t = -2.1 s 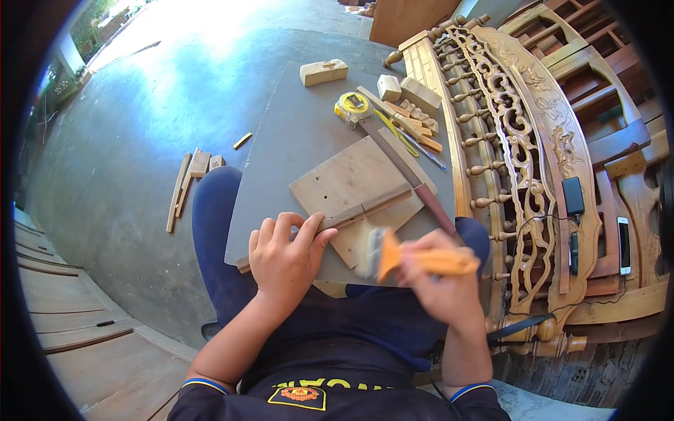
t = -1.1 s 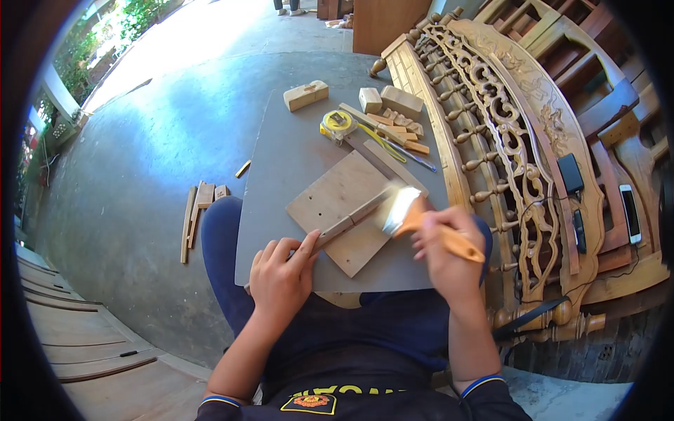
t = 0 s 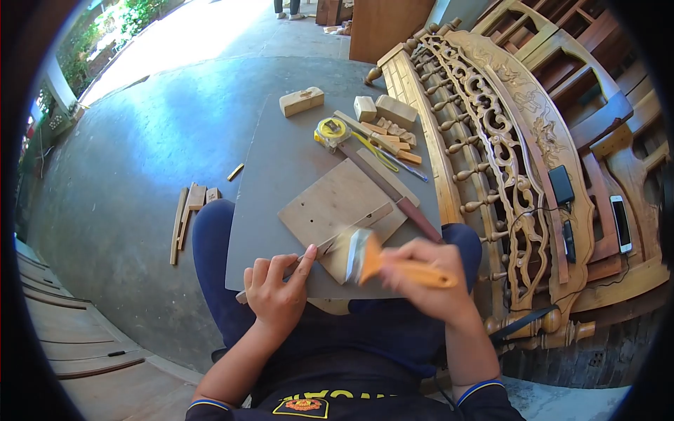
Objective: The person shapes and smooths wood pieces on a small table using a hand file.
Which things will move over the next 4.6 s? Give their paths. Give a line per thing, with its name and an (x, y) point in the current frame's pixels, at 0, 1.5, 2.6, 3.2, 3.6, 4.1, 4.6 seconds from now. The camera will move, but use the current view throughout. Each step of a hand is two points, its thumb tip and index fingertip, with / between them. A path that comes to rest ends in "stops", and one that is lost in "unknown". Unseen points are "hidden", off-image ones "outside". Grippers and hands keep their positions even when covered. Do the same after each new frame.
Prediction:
orange-handled paintbrush: (383, 264) (386, 153) stops
long dark wood strip: (319, 249) (312, 298) (307, 255) stops
hand file with dark red handle: (392, 194) (392, 194) (393, 200) (392, 216) (357, 227) (348, 231) (341, 234)
left hand: (294, 267)/(313, 248) (341, 300)/(333, 282) (330, 249)/(331, 227) (403, 286)/(392, 256) (395, 292)/(393, 270) (392, 299)/(393, 273) (389, 294)/(387, 287)
right hand: (386, 272)/(385, 258) (355, 298)/(355, 279) (416, 251)/(423, 232) (411, 289)/(419, 262) (399, 298)/(403, 273) (398, 302)/(410, 295) (381, 304)/(397, 296)

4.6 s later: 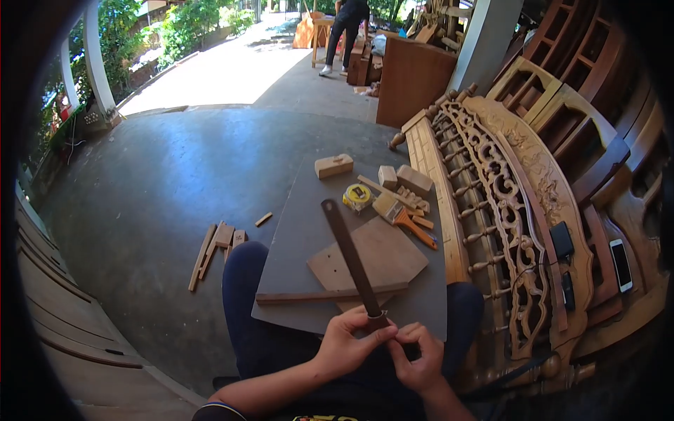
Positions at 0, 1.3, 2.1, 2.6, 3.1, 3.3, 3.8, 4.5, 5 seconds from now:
long dark wood strip: (333, 295) (336, 295) (353, 307) (337, 301) stops
hand file with dark red handle: (360, 281) (379, 302) (389, 301) (383, 308) (388, 312) (378, 298) (378, 299) (380, 298) (388, 310)
left hand: (394, 331)/(394, 326) (359, 291)/(355, 282) (377, 305)/(372, 298) (360, 296)/(354, 288) stops
right hand: (387, 341)/(401, 334) (401, 349)/(398, 322) (404, 345)/(403, 319) (408, 355)/(405, 330) (410, 356)/(409, 332) (400, 340)/(396, 316) (397, 342)/(393, 317) (404, 344)/(399, 317) (410, 355)/(405, 330)

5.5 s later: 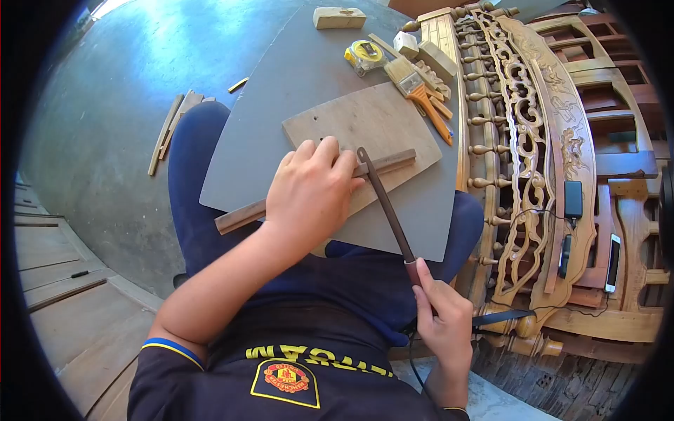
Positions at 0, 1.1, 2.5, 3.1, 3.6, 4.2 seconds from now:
hand file with dark red handle: (394, 221) (368, 162) (371, 170) (384, 205) (380, 196) (366, 160)
right hand: (415, 290)/(419, 255) (388, 232)/(390, 192) (394, 238)/(396, 201) (405, 272)/(410, 239) (402, 264)/(406, 231) (389, 230)/(391, 191)

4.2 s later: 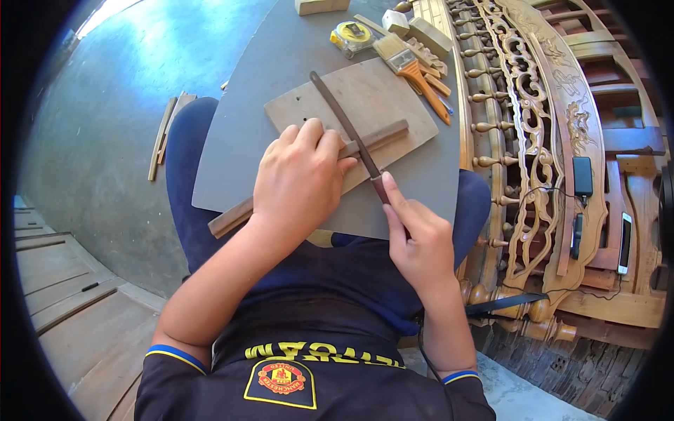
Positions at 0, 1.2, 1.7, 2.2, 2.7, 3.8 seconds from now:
hand file with dark red handle: (358, 144) (389, 207) (390, 205) (384, 198) (375, 171) (368, 159)
right hand: (390, 217)/(387, 176) (412, 273)/(413, 238) (412, 274)/(414, 241) (408, 268)/(410, 233) (400, 244)/(400, 205) (397, 231)/(395, 191)

